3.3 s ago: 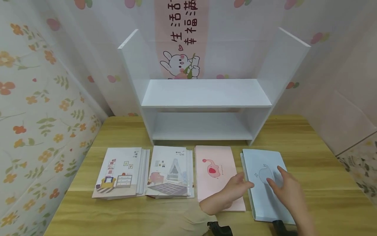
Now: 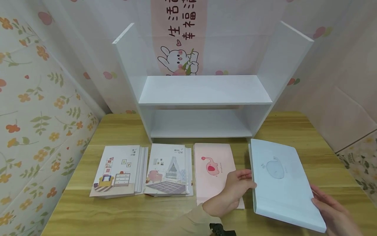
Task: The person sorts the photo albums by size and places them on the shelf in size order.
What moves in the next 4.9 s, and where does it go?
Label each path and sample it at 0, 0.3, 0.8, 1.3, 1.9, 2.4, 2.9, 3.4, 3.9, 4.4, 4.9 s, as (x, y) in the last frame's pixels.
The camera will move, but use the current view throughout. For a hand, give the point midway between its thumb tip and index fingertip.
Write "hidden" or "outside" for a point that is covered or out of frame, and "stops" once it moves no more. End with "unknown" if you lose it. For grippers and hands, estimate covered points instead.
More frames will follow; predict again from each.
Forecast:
light blue whale photo album stack: (283, 183) (285, 181) (289, 178) (285, 171) (277, 161) (266, 155) (254, 148) (236, 139) (219, 132) (204, 127) (188, 121)
left hand: (258, 179) (259, 178) (261, 175) (255, 168) (244, 160) (233, 154) (220, 148) (203, 142) (187, 137) (173, 134) (160, 127)

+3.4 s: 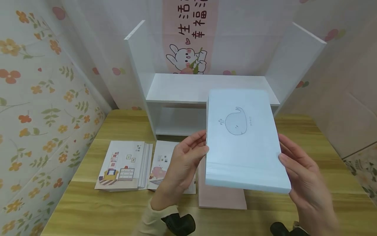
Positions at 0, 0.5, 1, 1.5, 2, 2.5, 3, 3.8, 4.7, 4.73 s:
light blue whale photo album stack: (243, 139) (226, 131) (211, 126) (197, 119) (185, 112) (180, 106) (179, 105) (177, 98) (179, 91) (179, 91)
left hand: (209, 140) (193, 135) (180, 132) (167, 124) (157, 115) (152, 109) (151, 106) (153, 109) stops
right hand: (284, 146) (263, 136) (245, 130) (229, 121) (214, 114) (210, 110) (208, 108) (203, 115) (204, 109) (204, 108)

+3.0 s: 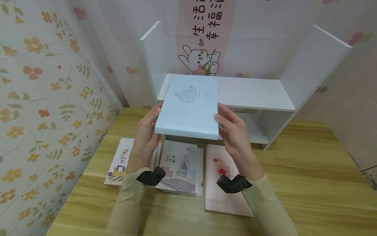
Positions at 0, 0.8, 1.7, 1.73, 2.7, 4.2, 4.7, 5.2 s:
light blue whale photo album stack: (189, 106) (188, 99) (190, 92) stops
left hand: (163, 106) (164, 109) (165, 109) (165, 109) (166, 109) (195, 141) (204, 154) (209, 162)
right hand: (220, 110) (214, 117) (216, 111) (215, 111) (216, 111) (232, 139) (238, 149) (243, 158)

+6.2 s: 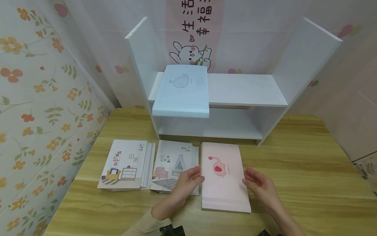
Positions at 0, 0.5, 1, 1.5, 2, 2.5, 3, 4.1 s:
pink elephant photo album stack: (224, 176) (224, 175) (224, 176) (224, 176) (225, 178) (228, 178) (235, 179) (244, 176)
left hand: (205, 174) (206, 180) (204, 182) (202, 180) (203, 180) (204, 181) (209, 182) (218, 176)
right hand: (247, 174) (248, 182) (249, 182) (248, 181) (248, 182) (251, 181) (260, 184) (274, 185)

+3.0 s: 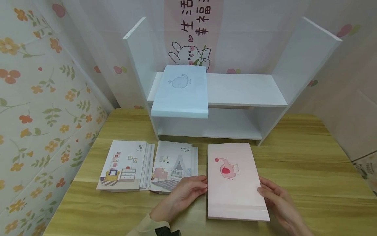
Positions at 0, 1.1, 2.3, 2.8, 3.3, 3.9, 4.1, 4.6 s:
pink elephant photo album stack: (234, 180) (243, 177) (265, 170) (270, 167) (270, 158) (265, 139) (263, 133) (260, 123)
left hand: (209, 183) (218, 177) (231, 167) (233, 163) (233, 153) (230, 140) (228, 137) (226, 131)
right hand: (260, 184) (274, 186) (302, 182) (307, 178) (308, 168) (303, 149) (300, 144) (293, 133)

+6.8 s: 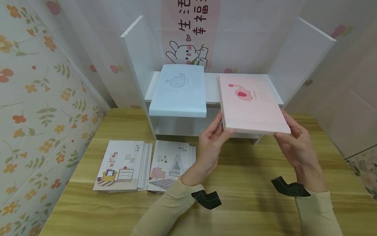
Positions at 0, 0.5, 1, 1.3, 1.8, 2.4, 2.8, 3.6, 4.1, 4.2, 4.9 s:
pink elephant photo album stack: (250, 103) (250, 96) (249, 91) stops
left hand: (229, 121) (231, 114) (230, 110) (231, 109) (231, 108) (231, 110) (228, 117) (218, 128) (207, 135) (206, 136) (192, 143)
right hand: (281, 120) (283, 115) (284, 112) (284, 111) (283, 111) (283, 112) (282, 122) (262, 138) (249, 146) (247, 147) (230, 154)

